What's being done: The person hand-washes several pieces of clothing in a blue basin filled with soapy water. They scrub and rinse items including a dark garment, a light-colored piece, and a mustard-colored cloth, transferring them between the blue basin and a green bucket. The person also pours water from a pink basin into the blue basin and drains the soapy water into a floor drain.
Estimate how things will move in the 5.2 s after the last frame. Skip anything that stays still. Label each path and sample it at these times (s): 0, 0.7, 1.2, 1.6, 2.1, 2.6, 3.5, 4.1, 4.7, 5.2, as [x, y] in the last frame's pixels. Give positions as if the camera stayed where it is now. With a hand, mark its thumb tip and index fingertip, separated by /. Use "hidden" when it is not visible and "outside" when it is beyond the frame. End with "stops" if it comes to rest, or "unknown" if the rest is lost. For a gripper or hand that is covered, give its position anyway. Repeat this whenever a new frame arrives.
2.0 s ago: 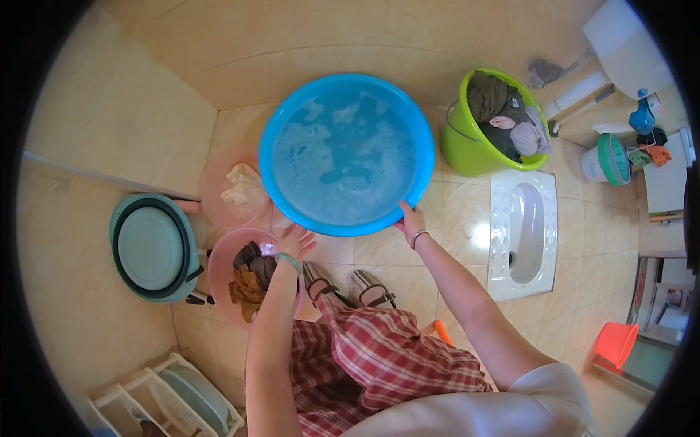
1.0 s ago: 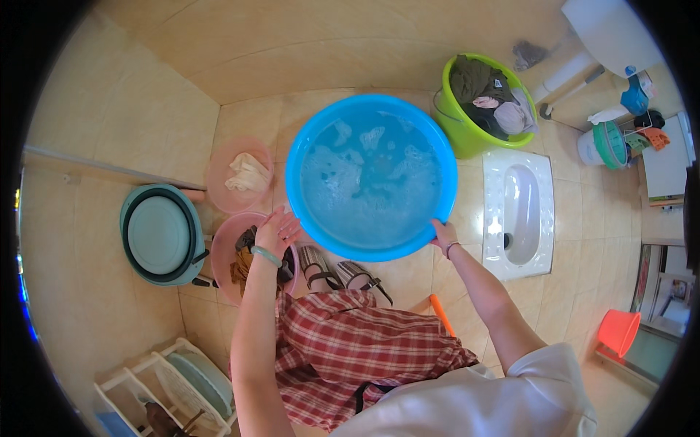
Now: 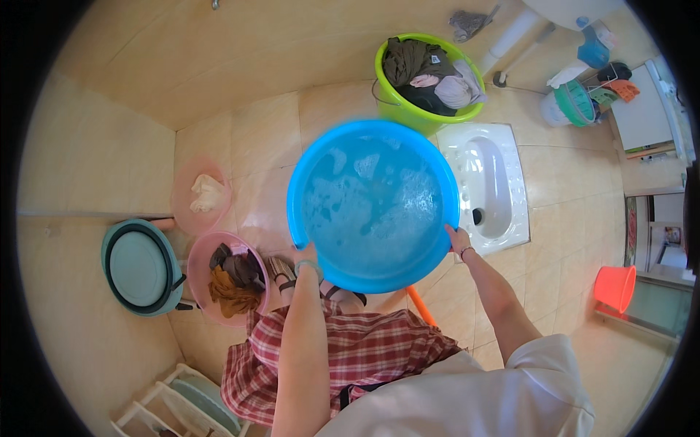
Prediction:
large blue plastic basin: [373, 205] [399, 216] [411, 217] [415, 218] [420, 218] [428, 220] [436, 221] [440, 222] [444, 221] [452, 221]
left hand: [310, 239]/[295, 242] [327, 244]/[323, 252] [346, 248]/[340, 251] [357, 254]/[349, 254] [371, 264]/[363, 261] [385, 272]/[378, 268] [405, 280]/[398, 272] [412, 283]/[408, 269] [417, 279]/[416, 268] [424, 273]/[425, 265]
right hand: [446, 223]/[448, 231] [464, 235]/[466, 241] [475, 237]/[478, 244] [480, 238]/[481, 248] [479, 248]/[477, 258] [486, 245]/[484, 254] [490, 242]/[488, 251] [492, 243]/[490, 249] [492, 249]/[489, 253] [494, 258]/[488, 260]

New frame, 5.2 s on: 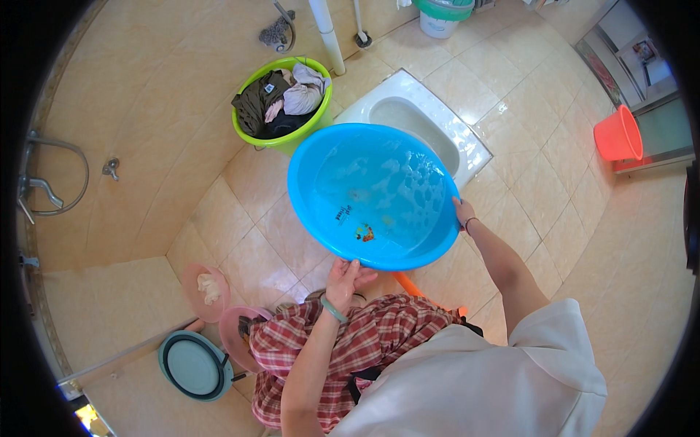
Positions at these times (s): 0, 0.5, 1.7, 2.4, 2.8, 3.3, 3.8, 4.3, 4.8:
large blue plastic basin: [374, 197] [371, 194] [391, 205] [381, 203] [394, 190] [397, 183] [397, 176] [397, 165] [386, 164]
left hand: [353, 261]/[355, 252] [359, 251]/[360, 246] [358, 266]/[363, 268] [354, 262]/[354, 261] [377, 244]/[375, 240] [384, 229]/[380, 229] [382, 206]/[371, 200] [387, 202]/[374, 191] [369, 208]/[359, 205]
right hand: [449, 197]/[450, 201] [450, 197]/[450, 203] [466, 190]/[474, 190] [454, 203]/[462, 204] [455, 224]/[456, 219] [456, 224]/[455, 223] [450, 217]/[450, 217] [437, 218]/[437, 221] [427, 212]/[428, 214]

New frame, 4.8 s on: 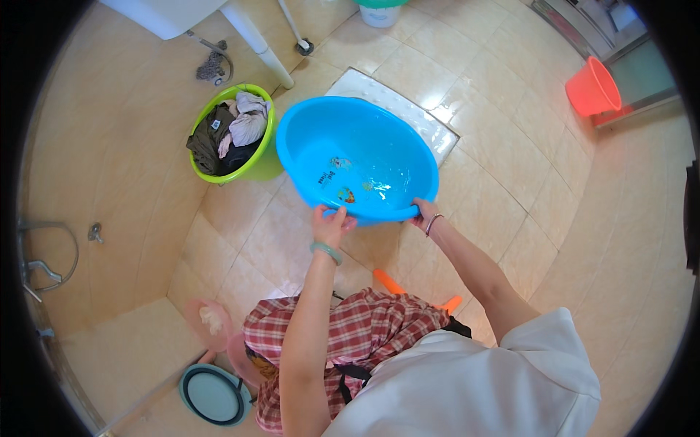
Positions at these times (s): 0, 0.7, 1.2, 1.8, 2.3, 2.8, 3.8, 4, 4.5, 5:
large blue plastic basin: [358, 161] [360, 168] [341, 182] [343, 159] [402, 151] [384, 145] [205, 219] [189, 253] [211, 258] [220, 248]
left hand: [345, 206]/[336, 205] [352, 220]/[349, 220] [359, 208]/[353, 208] [392, 214]/[385, 205] [420, 234]/[418, 225] [395, 240]/[388, 232] [207, 311]/[203, 301] [195, 327]/[196, 319] [235, 313]/[236, 310] [242, 302]/[241, 300]
right hand: [412, 200]/[413, 201] [420, 208]/[422, 208] [405, 217]/[402, 220] [400, 216]/[396, 218] [376, 224]/[369, 227] [374, 218]/[367, 220] [297, 225]/[296, 225] [245, 244]/[250, 243] [249, 245]/[254, 241] [257, 239]/[262, 236]

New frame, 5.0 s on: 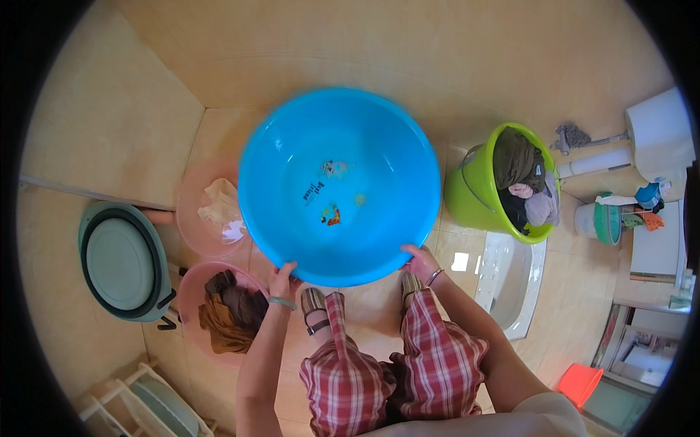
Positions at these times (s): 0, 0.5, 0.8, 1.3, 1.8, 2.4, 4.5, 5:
dark olive garment: [516, 160] [516, 160] [516, 160] [516, 160] [516, 160] [516, 160] [503, 156] [387, 131]
left hand: [292, 262]/[290, 257] [280, 250]/[268, 248] [285, 162]/[287, 156] [288, 133]/[296, 131] [286, 147]/[293, 144] [380, 183]/[379, 176] [361, 212]/[355, 196] [343, 184]/[337, 171]
right hand: [402, 245]/[397, 243] [409, 226]/[426, 247] [390, 19]/[401, 15] outside outside [470, 174]/[470, 173] [494, 164]/[502, 165] [465, 160]/[470, 156]

